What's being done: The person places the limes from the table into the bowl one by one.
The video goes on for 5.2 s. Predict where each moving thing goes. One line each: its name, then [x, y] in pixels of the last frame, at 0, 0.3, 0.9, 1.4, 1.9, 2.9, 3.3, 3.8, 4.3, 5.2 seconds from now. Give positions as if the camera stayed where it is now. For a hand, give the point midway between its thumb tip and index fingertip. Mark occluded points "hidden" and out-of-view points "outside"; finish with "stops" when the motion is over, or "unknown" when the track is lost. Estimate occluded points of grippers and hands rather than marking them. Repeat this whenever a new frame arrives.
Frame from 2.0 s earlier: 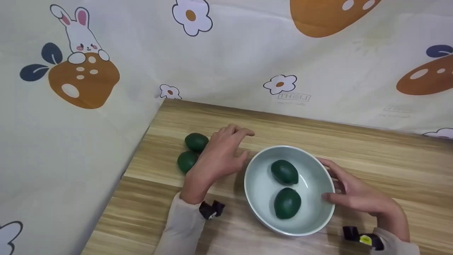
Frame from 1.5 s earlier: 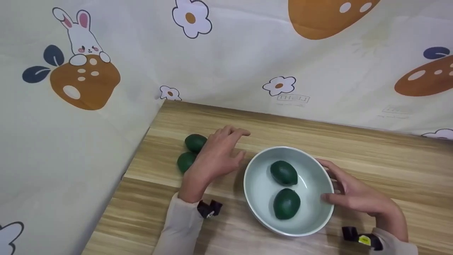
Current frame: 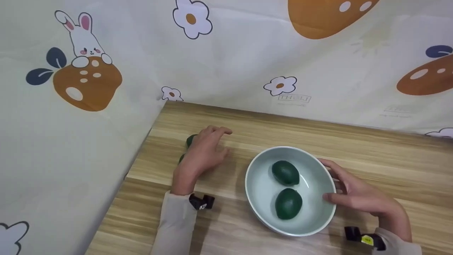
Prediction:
dark green lime: [193, 142] [193, 142] [193, 142] [193, 142] [201, 145] [201, 142] [202, 142] [201, 142] [201, 141] [205, 139]
left hand: [227, 143] [224, 142] [218, 142] [215, 142] [213, 142] [205, 141] [205, 142] [203, 142] [203, 141] [206, 139]

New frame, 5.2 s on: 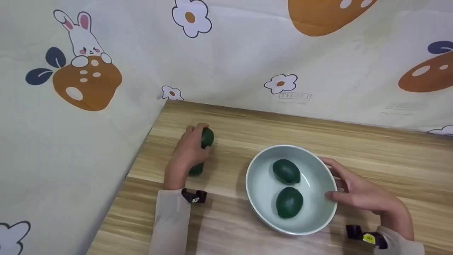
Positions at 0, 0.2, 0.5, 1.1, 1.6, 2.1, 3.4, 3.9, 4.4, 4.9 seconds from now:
dark green lime: [205, 138] [205, 137] [206, 136] [210, 137] [214, 137] [216, 137] [224, 138] [228, 140] [232, 142] [236, 143]
left hand: [207, 138] [207, 137] [207, 136] [211, 138] [216, 137] [218, 138] [225, 139] [229, 140] [233, 142] [237, 144]

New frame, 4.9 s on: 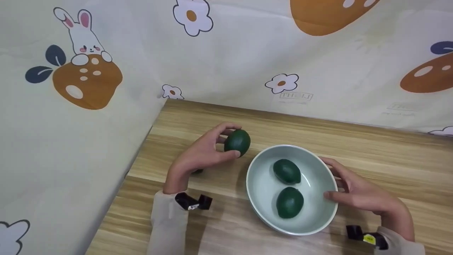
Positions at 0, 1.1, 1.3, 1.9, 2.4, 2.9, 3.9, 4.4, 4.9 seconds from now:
dark green lime: [237, 143] [243, 145] [242, 146] [243, 146] [245, 148] [250, 153] [256, 158] [257, 159] [275, 184]
left hand: [238, 144] [244, 146] [244, 147] [245, 148] [248, 150] [253, 155] [259, 161] [259, 162] [258, 157]

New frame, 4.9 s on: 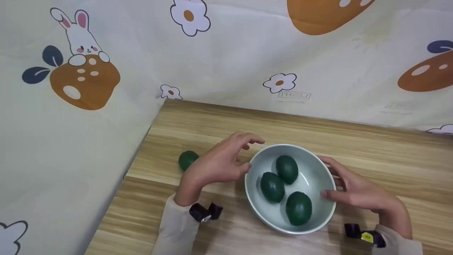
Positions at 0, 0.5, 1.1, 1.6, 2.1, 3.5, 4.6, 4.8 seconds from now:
left hand: [256, 157] [254, 156] [243, 154] [233, 152] [219, 154] [197, 162] stops

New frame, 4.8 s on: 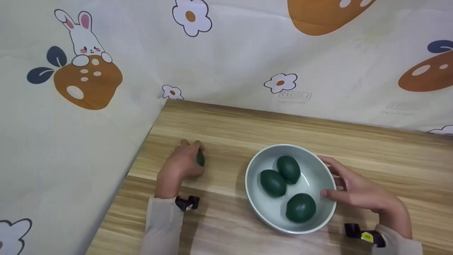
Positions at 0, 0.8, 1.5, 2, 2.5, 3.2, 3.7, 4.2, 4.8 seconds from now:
dark green lime: [195, 159] [197, 157] [198, 153] [199, 150] [204, 148] [209, 143] [211, 142] [217, 142] [222, 142]
left hand: [198, 162] [199, 160] [202, 156] [203, 152] [208, 149] [214, 144] [216, 143] [222, 143] [227, 143]

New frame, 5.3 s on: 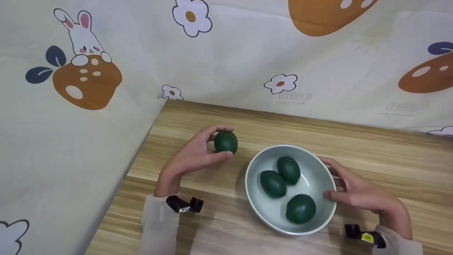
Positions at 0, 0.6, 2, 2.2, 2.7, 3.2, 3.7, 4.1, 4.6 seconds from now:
dark green lime: [226, 143] [232, 144] [251, 153] [253, 154] [257, 156] [262, 156] [265, 157] [266, 156] [270, 156]
left hand: [230, 145] [236, 145] [256, 157] [258, 158] [263, 160] [267, 160] [270, 159] [272, 158] [276, 158]

